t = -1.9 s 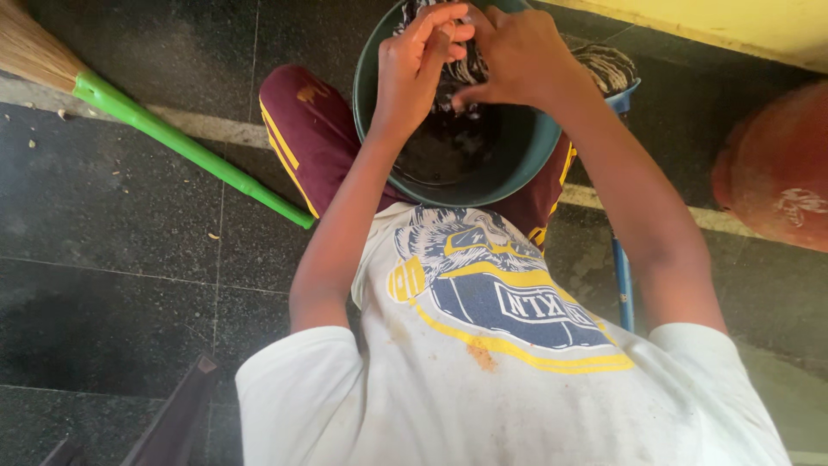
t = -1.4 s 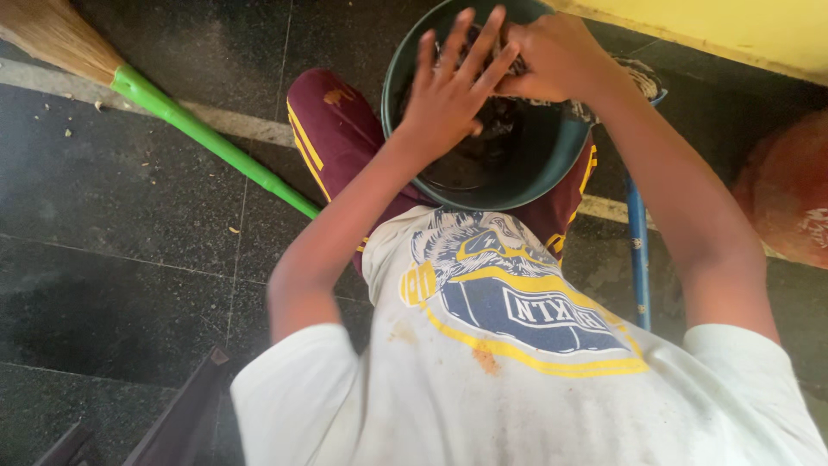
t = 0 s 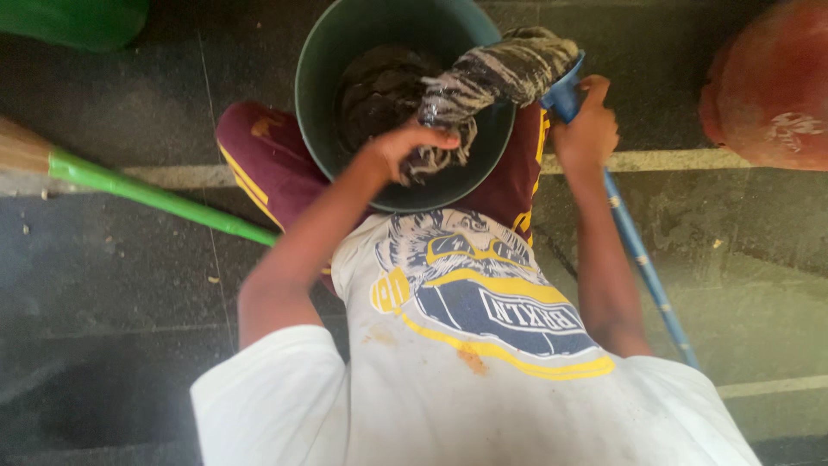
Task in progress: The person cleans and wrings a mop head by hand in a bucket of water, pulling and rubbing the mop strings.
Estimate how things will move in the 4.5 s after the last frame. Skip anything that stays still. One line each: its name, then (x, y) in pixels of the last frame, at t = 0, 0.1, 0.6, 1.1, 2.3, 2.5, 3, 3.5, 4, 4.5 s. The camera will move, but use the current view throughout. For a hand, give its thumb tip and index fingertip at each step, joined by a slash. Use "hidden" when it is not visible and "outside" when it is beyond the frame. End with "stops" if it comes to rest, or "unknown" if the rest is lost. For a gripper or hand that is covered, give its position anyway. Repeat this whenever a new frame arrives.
string mop with blue handle: (533, 67) (531, 68) (524, 82) (520, 75) (529, 89) (528, 101) (526, 98) (527, 98) (510, 104) (503, 94)
left hand: (449, 143)/(455, 128) (457, 143)/(463, 139) (432, 129)/(442, 105) (436, 128)/(439, 105) (478, 111)/(475, 63) (480, 113)/(478, 71) (476, 133)/(464, 76) (468, 122)/(468, 69) (440, 106)/(438, 70) (443, 133)/(438, 79)
right hand: (564, 122)/(586, 85) (556, 121)/(582, 87) (555, 128)/(586, 107) (489, 100)/(476, 43) (548, 146)/(563, 92) (543, 165)/(543, 161) (541, 144)/(555, 115) (542, 151)/(561, 124) (501, 148)/(518, 140) (499, 131)/(528, 126)

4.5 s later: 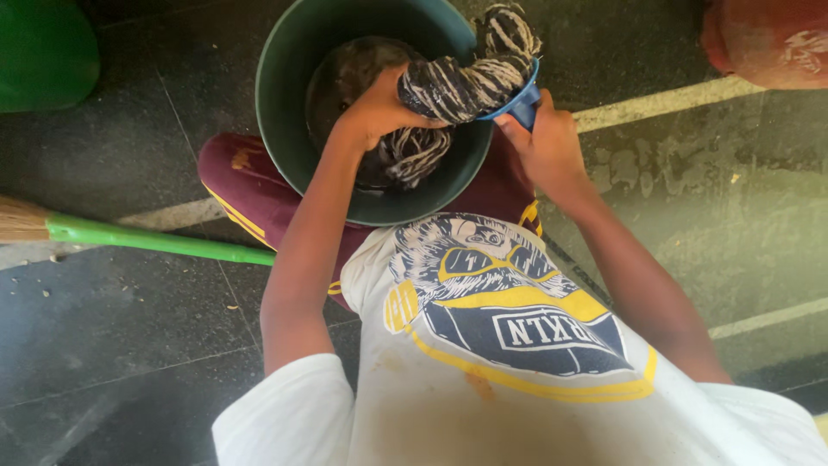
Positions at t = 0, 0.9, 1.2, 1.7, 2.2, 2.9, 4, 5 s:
string mop with blue handle: (499, 78) (498, 92) (513, 96) (542, 85) (541, 76) (543, 62) (541, 63) (550, 67)
left hand: (441, 129)/(429, 71) (438, 119)/(438, 69) (454, 109)/(453, 66) (475, 97)/(469, 52) (478, 98)/(471, 33) (483, 85)/(483, 25) (484, 129)/(493, 72) (477, 117)/(491, 72)
right hand: (499, 118)/(530, 106) (486, 136)/(522, 95) (509, 140)/(533, 123) (535, 125)/(555, 112) (538, 112)/(552, 120) (550, 98)/(560, 112) (544, 106)/(574, 102) (499, 102)/(461, 54)

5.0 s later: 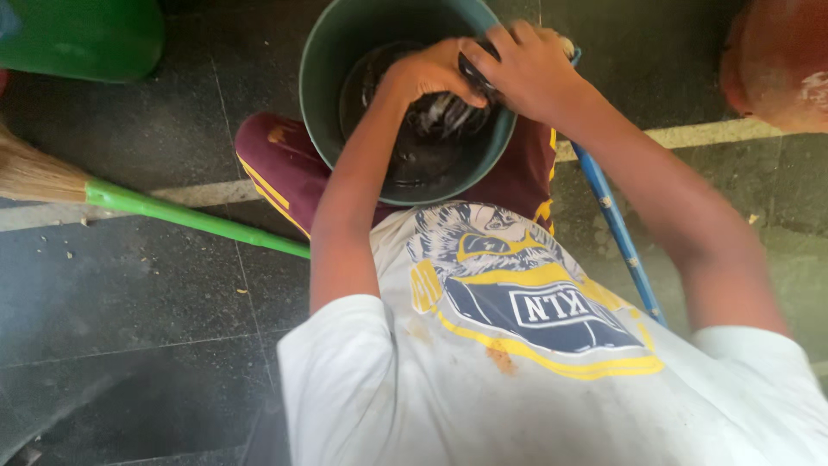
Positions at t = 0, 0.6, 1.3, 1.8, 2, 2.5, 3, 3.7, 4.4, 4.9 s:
string mop with blue handle: (543, 62) (531, 78) (556, 62) (568, 53) (565, 47) (543, 58) (564, 58) (566, 59) (558, 74) (553, 76)
left hand: (479, 108)/(491, 70) (466, 103)/(475, 78) (447, 71)/(469, 72) (446, 52)/(470, 94) (439, 61)/(472, 96) (381, 136)/(436, 122) (425, 142)/(419, 109) (455, 125)/(457, 71) (441, 98)/(486, 87) (438, 119)/(448, 64)
right hand: (498, 92)/(466, 44) (501, 91)/(465, 57) (460, 110)/(422, 101) (462, 93)/(428, 79) (480, 97)/(438, 68) (463, 129)/(399, 104) (470, 132)/(450, 103) (463, 122)/(444, 103) (458, 121)/(463, 95) (497, 94)/(511, 12)

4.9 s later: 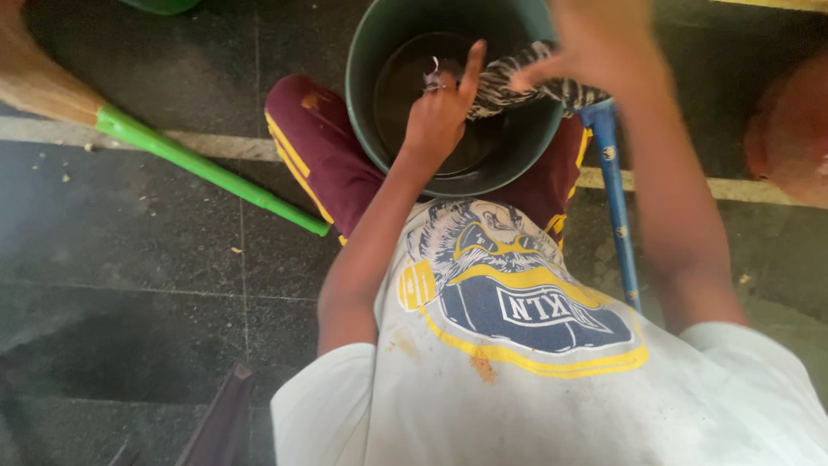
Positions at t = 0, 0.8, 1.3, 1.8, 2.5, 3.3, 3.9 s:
string mop with blue handle: (577, 91) (564, 82) (564, 68) (558, 67) (558, 72) (558, 58) (547, 61)
left hand: (452, 112)/(473, 57) (472, 158)/(475, 129) (455, 128)/(464, 82) (449, 126)/(464, 82) (457, 125)/(471, 87) (457, 117)/(466, 88) (455, 117)/(462, 94)
right hand: (519, 99)/(550, 15) (541, 121)/(564, 48) (546, 100)/(572, 48) outside outside outside (514, 93)/(535, 53)

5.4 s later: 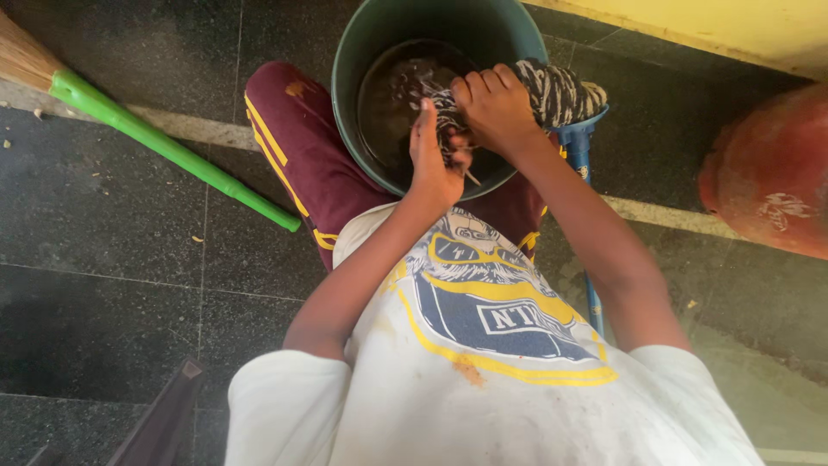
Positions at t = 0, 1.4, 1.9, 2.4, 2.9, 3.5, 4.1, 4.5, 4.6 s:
string mop with blue handle: (563, 97) (576, 83) (579, 77) (588, 94) (569, 64) (570, 63) (578, 79) (592, 72) (592, 67)
left hand: (423, 103)/(436, 116) (480, 142)/(454, 87) (454, 125)/(501, 109) (453, 108)/(472, 58) (457, 113)/(460, 105) (454, 149)/(448, 134) (445, 85)/(450, 76) (450, 70)/(462, 56) (453, 69)/(460, 60)
right hand: (458, 133)/(462, 85) (483, 124)/(470, 90) (474, 128)/(464, 98) (468, 140)/(478, 82) (572, 120)/(608, 77) (573, 121)/(597, 90) (573, 132)/(623, 99) (496, 107)/(508, 39) (501, 73)/(498, 34)

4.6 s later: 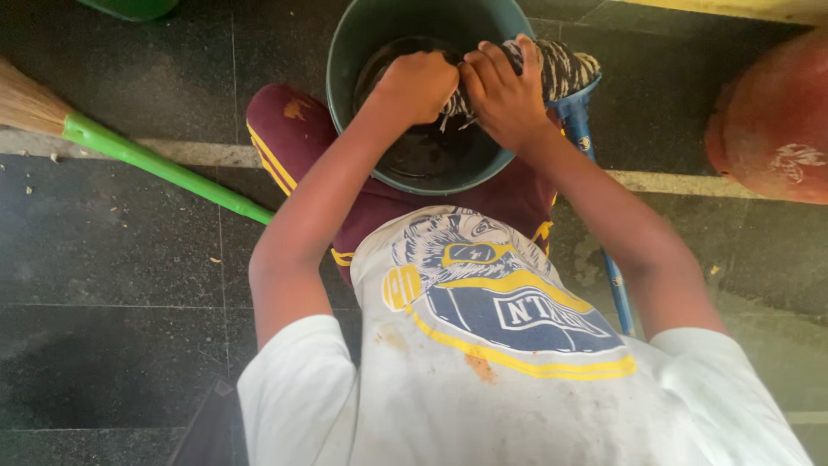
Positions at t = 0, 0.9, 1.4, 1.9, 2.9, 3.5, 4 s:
string mop with blue handle: (561, 73) (546, 97) (552, 89) (537, 85) (519, 86) (540, 67) (539, 82)
left hand: (430, 96)/(436, 87) (459, 133)/(484, 120) (451, 113)/(464, 61) (448, 113)/(452, 101) (423, 142)/(428, 114) (432, 75)/(446, 44) (494, 19)/outside
right hand: (475, 93)/(464, 60) (465, 138)/(458, 96) (452, 139)/(451, 78) unknown

